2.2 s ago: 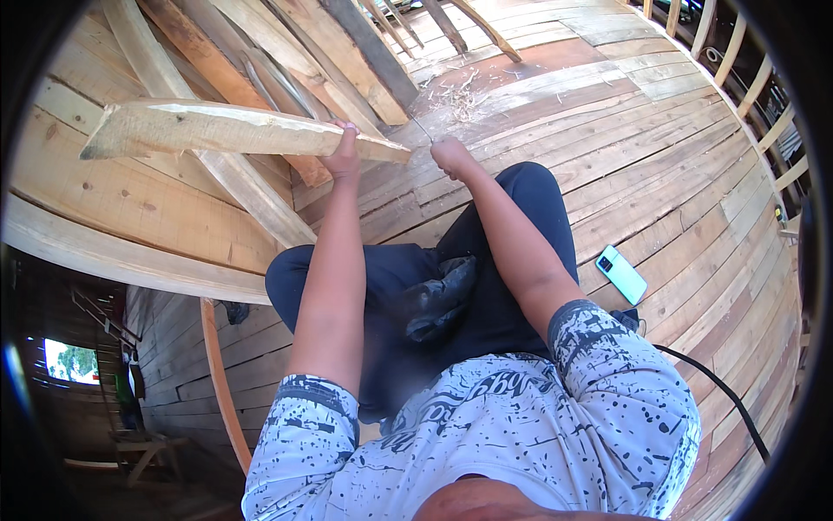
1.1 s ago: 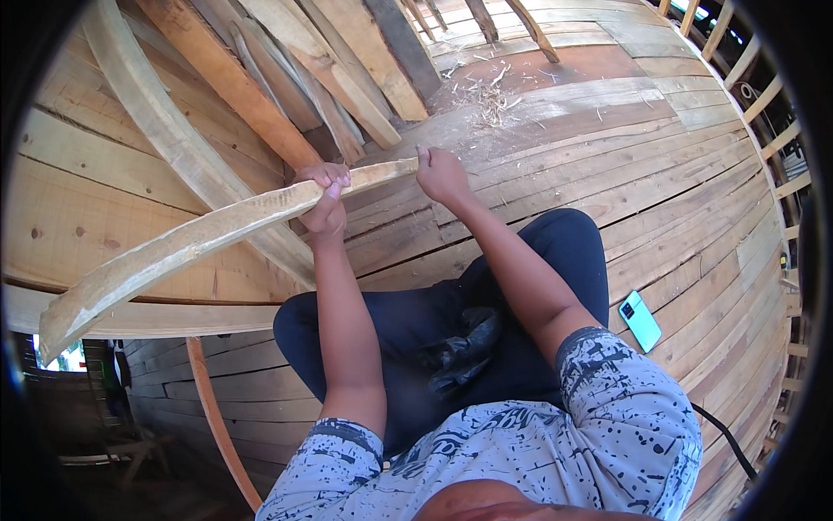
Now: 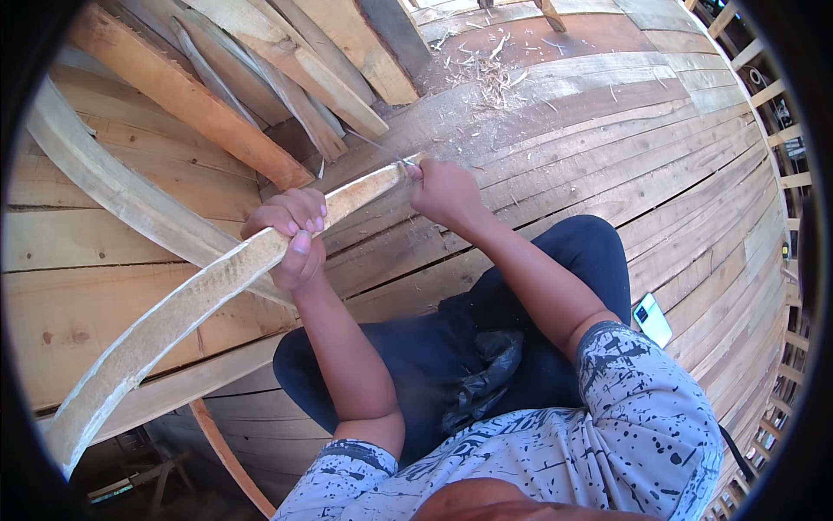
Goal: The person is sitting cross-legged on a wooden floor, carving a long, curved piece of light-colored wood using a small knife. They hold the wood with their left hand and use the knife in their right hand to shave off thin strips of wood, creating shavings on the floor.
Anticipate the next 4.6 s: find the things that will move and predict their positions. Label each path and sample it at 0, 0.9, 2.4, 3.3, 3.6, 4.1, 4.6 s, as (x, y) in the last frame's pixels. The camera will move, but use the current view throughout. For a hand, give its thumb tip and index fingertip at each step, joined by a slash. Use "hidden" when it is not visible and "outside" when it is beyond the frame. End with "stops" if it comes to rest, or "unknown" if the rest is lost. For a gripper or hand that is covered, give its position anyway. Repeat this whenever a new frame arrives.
left hand: (304, 239)/(289, 233) (295, 241)/(282, 235) (288, 240)/(276, 239) (281, 238)/(270, 237) (285, 240)/(273, 238) (293, 241)/(277, 235) (298, 236)/(282, 231)

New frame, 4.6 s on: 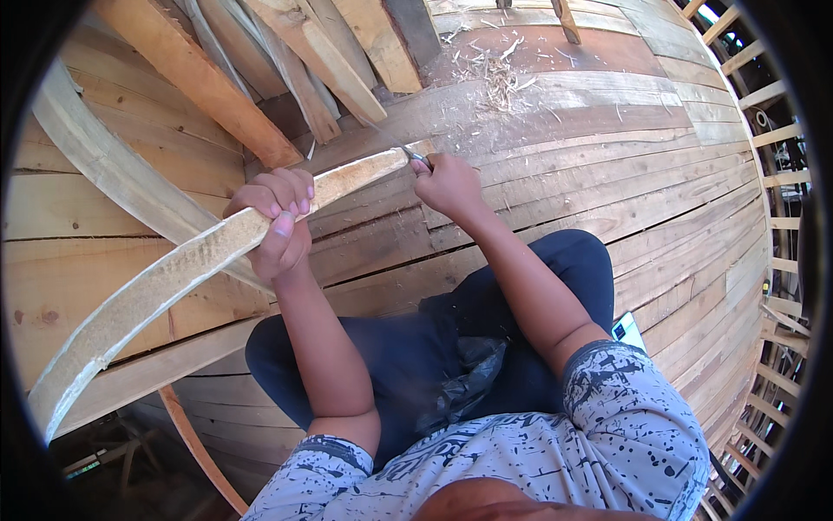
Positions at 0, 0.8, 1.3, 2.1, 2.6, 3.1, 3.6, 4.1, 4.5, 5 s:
long curved light wood piece: (238, 234) (236, 240) (244, 244) (214, 182) (291, 25) (293, 1) (273, 23) (240, 67) (254, 74) (257, 75)
small carving knife: (406, 151) (391, 152) (406, 158) (404, 152) (428, 148) (433, 124) (425, 125) (410, 134) (419, 145) (416, 145)
left hand: (286, 224)/(270, 216) (288, 223)/(275, 217) (299, 230)/(282, 223) (279, 136)/(253, 137) (383, 31)/(343, 21) (380, 16)/(350, 10) (350, 27)/(321, 18) (313, 52)/(295, 54) (323, 64)/(300, 66) (332, 63)/(307, 67)
right hand: (416, 165)/(427, 177) (408, 164)/(421, 176) (409, 168)/(418, 185) (414, 163)/(418, 164) (441, 151)/(445, 162) (432, 138)/(430, 152) (426, 137)/(423, 151) (412, 150)/(415, 156) (416, 156)/(419, 166) (416, 155)/(422, 161)

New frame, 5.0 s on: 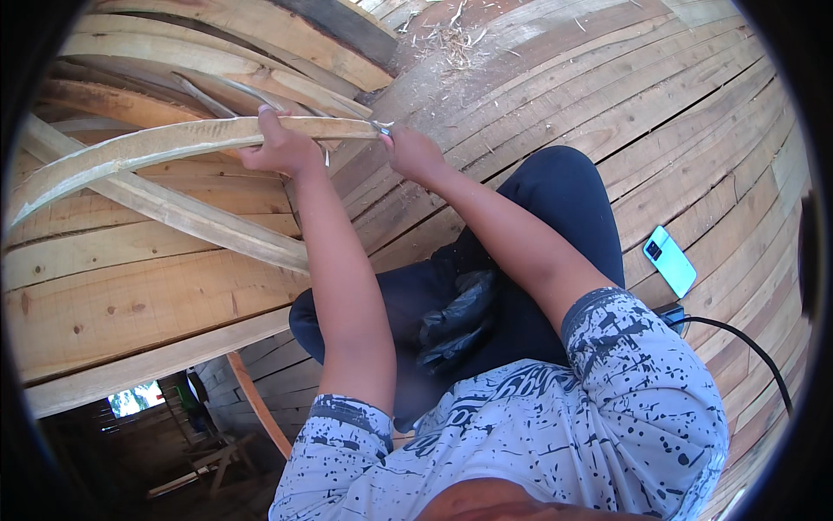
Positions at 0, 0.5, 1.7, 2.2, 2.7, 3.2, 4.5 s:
long curved light wood piece: (228, 133) (215, 191) (221, 182) (223, 172) (224, 158) (222, 173) (223, 175)
small carving knife: (380, 128) (364, 140) (369, 132) (379, 106) (407, 134) (387, 141) (376, 141)
left hand: (263, 108)/(256, 115) (245, 160)/(245, 162) (258, 151)/(256, 158) (266, 141)/(261, 144) (264, 130)/(253, 136) (249, 145)/(240, 148) (250, 144)/(242, 149)
right hand: (381, 136)/(392, 138) (379, 148)/(382, 149) (375, 147)/(389, 149) (391, 126)/(399, 129) (400, 154)/(409, 156) (388, 149)/(397, 151) (381, 154)/(391, 151)

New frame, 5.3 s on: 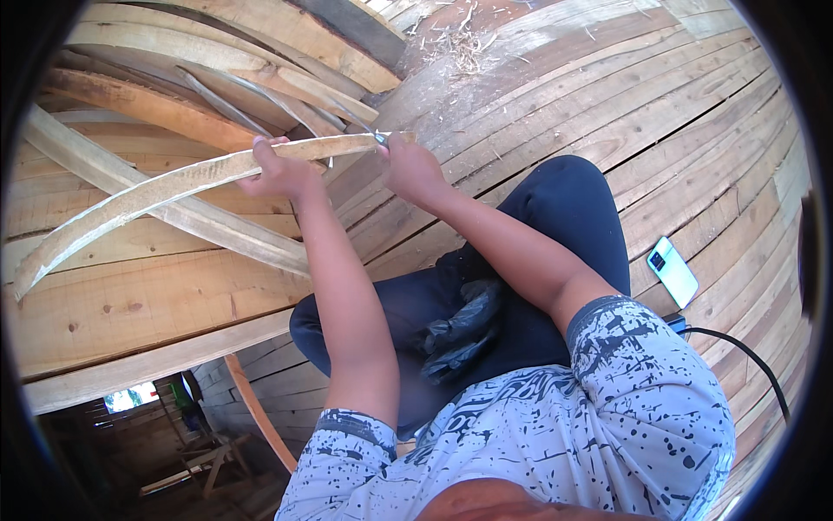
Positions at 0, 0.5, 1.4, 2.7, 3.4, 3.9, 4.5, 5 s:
long curved light wood piece: (228, 168) (230, 158) (230, 166) (229, 160) (230, 165) (233, 153) stops
small carving knife: (376, 134) (388, 133) (390, 134) (412, 131) (415, 134) (401, 133) (412, 133) (408, 136)
right hand: (388, 152)/(398, 152) (393, 145)/(402, 148) (394, 147)/(406, 149) (425, 140)/(429, 142) (418, 145)/(429, 151) (403, 144)/(413, 148) (415, 146)/(424, 151) (412, 147)/(421, 150)

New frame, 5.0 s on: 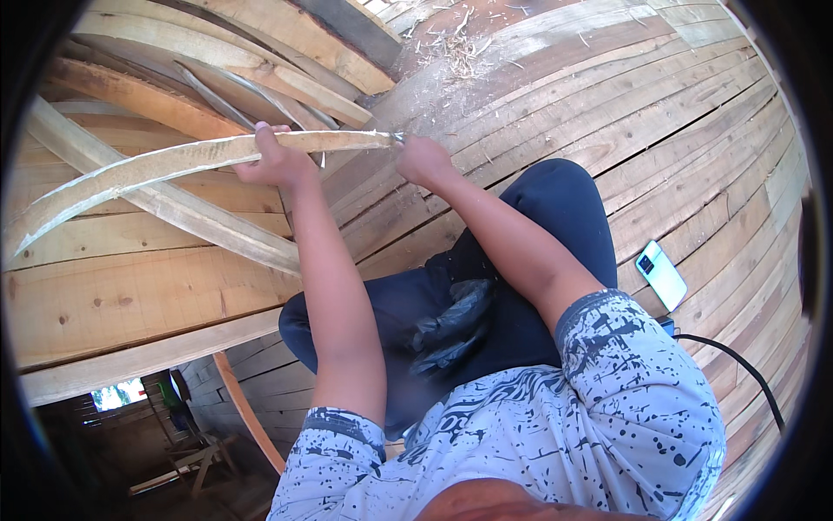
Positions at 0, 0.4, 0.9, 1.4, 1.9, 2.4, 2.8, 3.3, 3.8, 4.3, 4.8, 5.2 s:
long curved light wood piece: (226, 151) (224, 161) (222, 156) (227, 160) (228, 155) (228, 197) (240, 204) (253, 191) (254, 196) (258, 184) (259, 173) (259, 172)
small carving knife: (397, 138) (404, 138) (399, 136) (394, 136) (405, 135) (421, 131) (388, 132) (392, 138) (386, 134) (393, 128) (383, 127) (391, 125)
left hand: (260, 124)/(253, 129) (251, 134)/(245, 140) (252, 129)/(246, 133) (259, 132)/(254, 136) (263, 127)/(262, 132) (245, 170)/(235, 173) (234, 189)/(234, 194) (229, 184)/(228, 190) (229, 188)/(229, 193) (237, 176)/(235, 182) (237, 167)/(238, 177) (238, 164)/(234, 177)
right hand: (401, 149)/(410, 152) (405, 151)/(416, 154) (402, 147)/(411, 147) (399, 144)/(407, 148) (415, 150)/(421, 148) (427, 137)/(435, 136) (397, 143)/(408, 160) (394, 136)/(407, 157) (401, 137)/(411, 151) (404, 139)/(412, 148) (392, 146)/(400, 155) (394, 141)/(401, 148)

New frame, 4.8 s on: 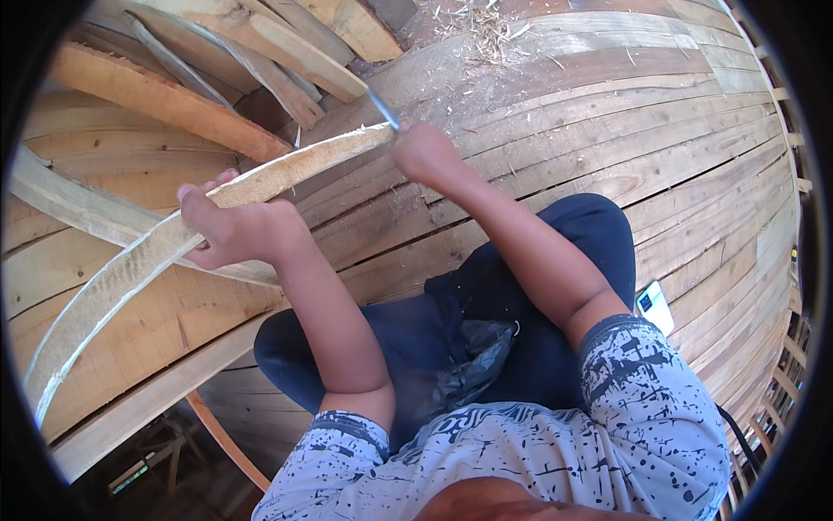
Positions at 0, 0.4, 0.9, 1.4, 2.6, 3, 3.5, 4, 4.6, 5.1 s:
small carving knife: (388, 115) (398, 113) (387, 117) (353, 128) (385, 116) (383, 117) (399, 117) (399, 118) (397, 121) (401, 134)
left hand: (187, 192)/(189, 202) (188, 187)/(184, 203) (195, 188)/(192, 195) (195, 185)/(192, 194) (195, 190)/(196, 195) (199, 186)/(193, 194) (197, 185)/(194, 194) (208, 181)/(209, 188) (206, 183)/(190, 185) (199, 209)/(181, 195)
right hand: (398, 142)/(404, 153) (402, 137)/(406, 143) (396, 141)/(402, 148) (382, 135)/(395, 158) (397, 129)/(404, 147) (398, 130)/(411, 148) (404, 135)/(418, 147) (402, 133)/(418, 152) (406, 144)/(415, 154) (402, 160)/(413, 169)

